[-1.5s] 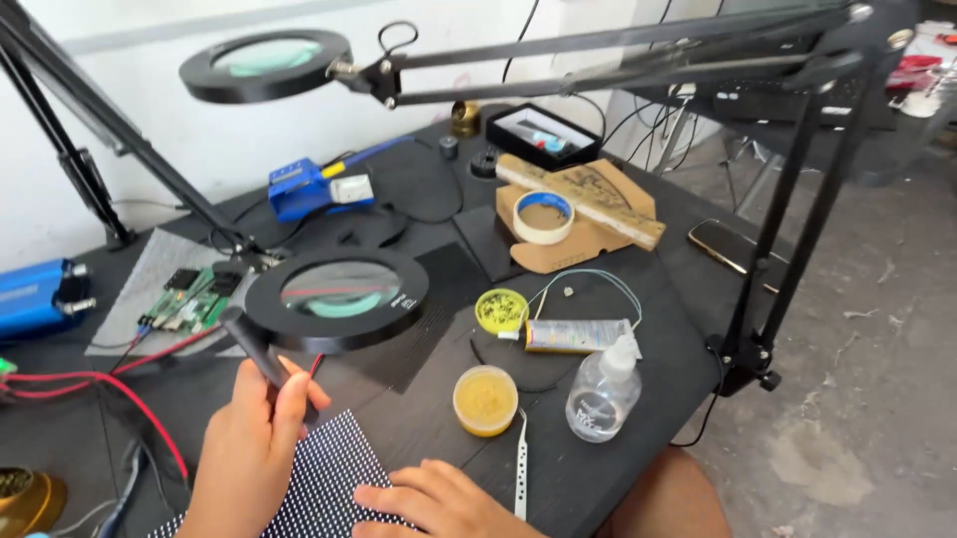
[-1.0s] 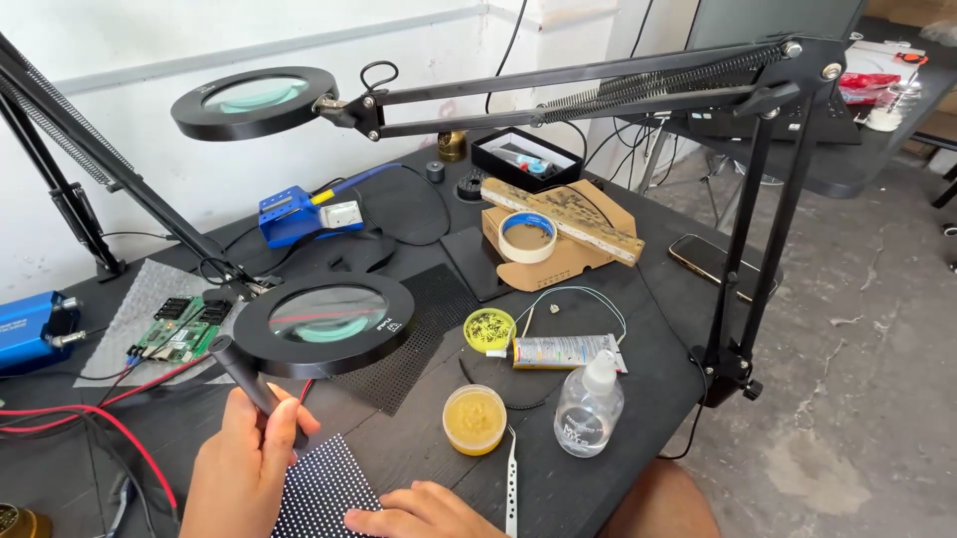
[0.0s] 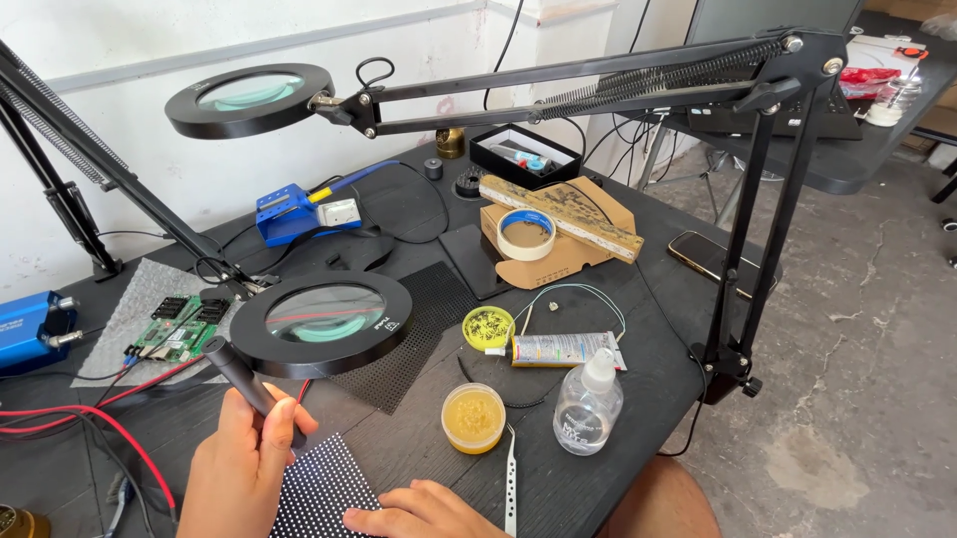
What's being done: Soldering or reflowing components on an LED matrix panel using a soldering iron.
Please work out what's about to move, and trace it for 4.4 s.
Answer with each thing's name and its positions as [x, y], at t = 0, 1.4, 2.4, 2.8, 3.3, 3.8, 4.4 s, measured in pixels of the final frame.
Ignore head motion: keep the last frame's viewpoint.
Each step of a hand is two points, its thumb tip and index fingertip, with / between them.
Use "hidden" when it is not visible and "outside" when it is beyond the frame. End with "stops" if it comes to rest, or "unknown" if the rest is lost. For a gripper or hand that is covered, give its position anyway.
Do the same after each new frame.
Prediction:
left hand: [283, 406]/[296, 424] [289, 414]/[296, 423] [288, 414]/[298, 420] [291, 416]/[295, 419] [294, 420]/[301, 423] [286, 413]/[301, 422] [284, 402]/[292, 396]
right hand: outside/[354, 523] outside/[352, 516] outside/[352, 516] outside/[352, 513] outside/[353, 514] outside/[350, 519] outside

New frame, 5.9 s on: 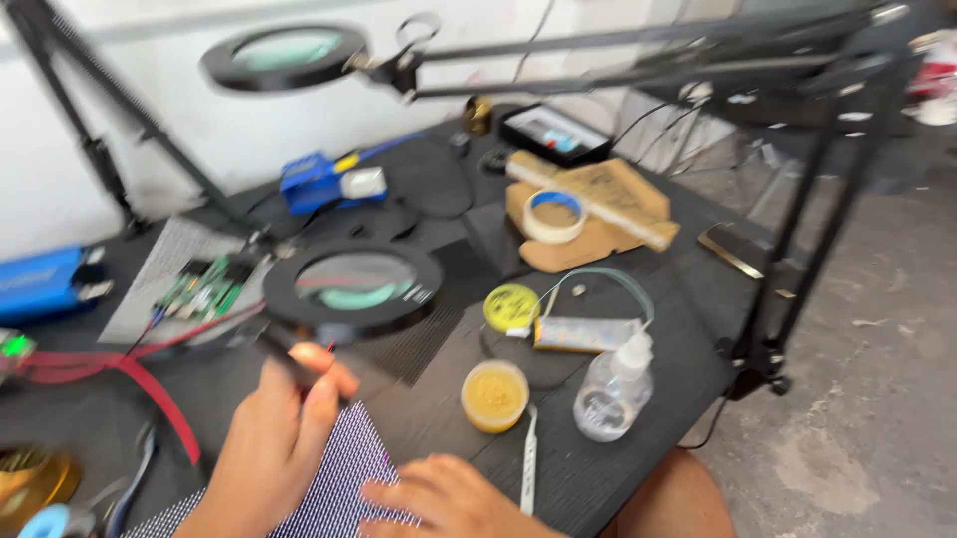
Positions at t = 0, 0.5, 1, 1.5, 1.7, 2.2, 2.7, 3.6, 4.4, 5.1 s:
black pen-shaped rework tool: [298, 369] [281, 348] [281, 351] [282, 353] [292, 354] [308, 370] [300, 361] stops
left hand: [324, 386]/[335, 379] [310, 376]/[314, 367] [310, 378]/[316, 369] [312, 379]/[315, 370] [318, 379]/[323, 377] [333, 385]/[346, 387] stops
right hand: [394, 529]/[365, 516] outside/[340, 532] outside/[340, 532] outside/[340, 531] outside/[340, 532] outside/[364, 535] [403, 528]/[373, 495] [402, 518]/[372, 493] stops

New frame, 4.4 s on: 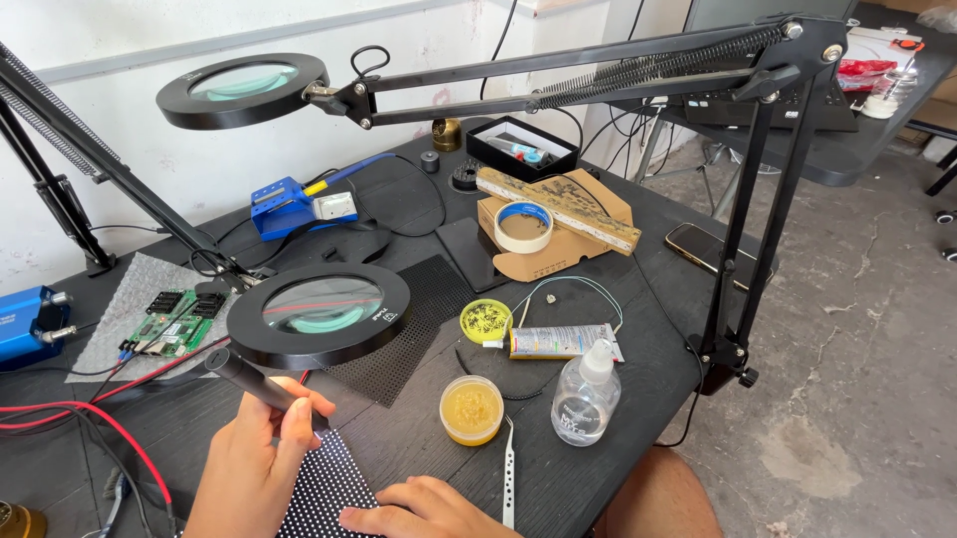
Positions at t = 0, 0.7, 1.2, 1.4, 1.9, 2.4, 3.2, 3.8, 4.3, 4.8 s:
left hand: [302, 408]/[319, 411] [303, 407]/[321, 411] [303, 408]/[321, 412] [302, 408]/[320, 412] [305, 410]/[323, 414] [305, 409]/[324, 416] [305, 410]/[324, 416] [304, 408]/[324, 416] [299, 406]/[318, 411] [296, 407]/[297, 388]
right hand: outside/[349, 516] outside/[350, 514] outside/[350, 515] outside/[349, 515] outside/[351, 515] outside/[351, 516] outside/[351, 516] outside/[349, 517] outside/[352, 514] outside

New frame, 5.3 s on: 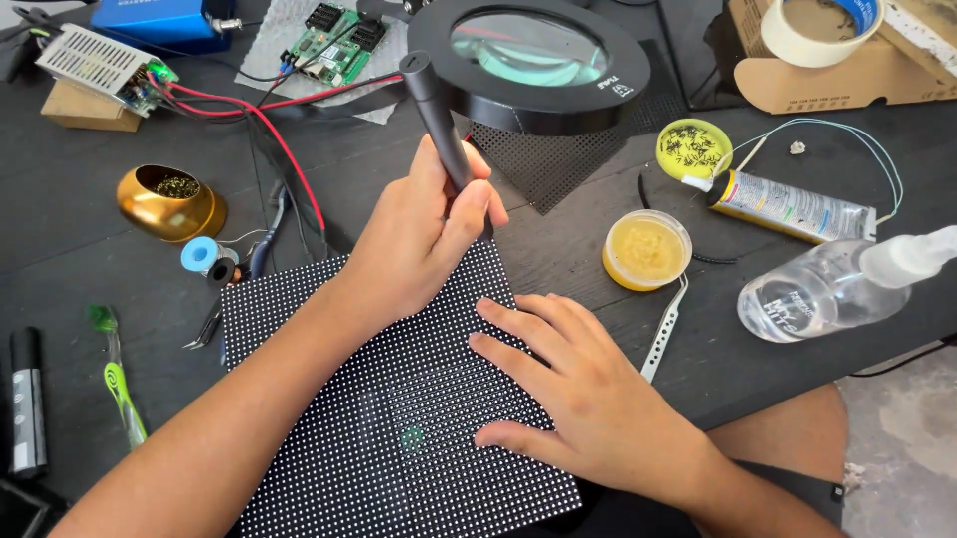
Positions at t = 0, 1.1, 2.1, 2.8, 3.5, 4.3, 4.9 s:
black pen-shaped rework tool: [450, 149] [455, 161] [449, 161] [447, 161] [446, 164] stops
left hand: [484, 189]/[481, 182] [489, 199]/[494, 204] [485, 201]/[487, 203] [483, 196]/[485, 198] [480, 193]/[485, 201] [481, 199]/[487, 220] [484, 203]/[490, 225]
right hand: [472, 442]/[472, 344] [522, 379]/[494, 358] [520, 361]/[488, 348] [533, 367]/[505, 320] stops

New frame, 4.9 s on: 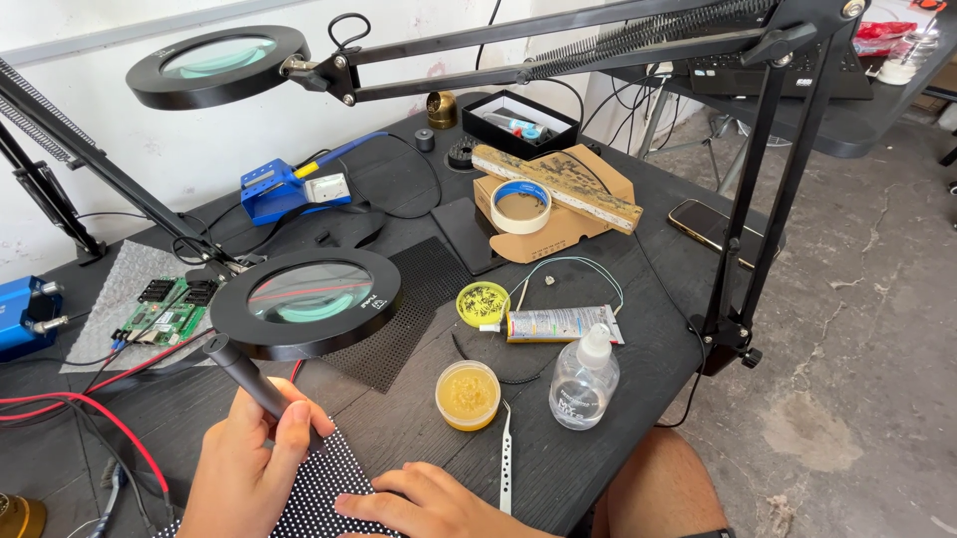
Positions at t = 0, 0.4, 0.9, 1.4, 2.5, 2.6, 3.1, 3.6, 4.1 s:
left hand: [301, 408]/[315, 422] [301, 408]/[312, 421] [288, 406]/[291, 407] [292, 407]/[300, 416] [296, 407]/[309, 425] stops
right hand: outside/[344, 503] outside/[344, 504] outside/[337, 527] outside/[343, 505] outside/[344, 502] outside/[344, 503] outside/[344, 505] outside/[345, 503] outside/[338, 520]

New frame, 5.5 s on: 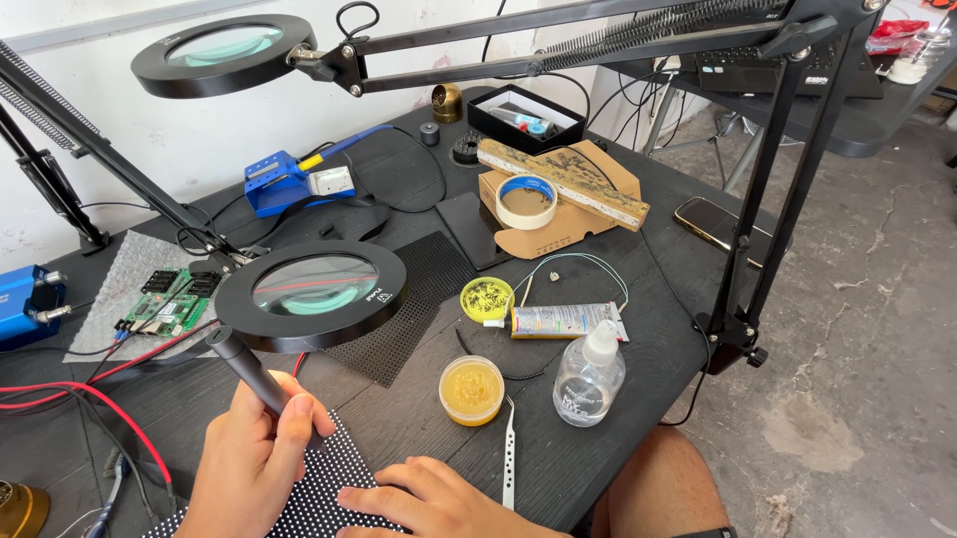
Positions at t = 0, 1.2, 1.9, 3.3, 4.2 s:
black pen-shaped rework tool: [265, 386] [260, 385] [226, 380] [252, 395] [243, 394]
left hand: [303, 400]/[310, 417] [302, 395]/[305, 410] [263, 396]/[267, 403] [285, 405]/[297, 424] [281, 406]/[287, 418]
right hand: [372, 533]/[339, 523] outside/[338, 536] outside outside outside

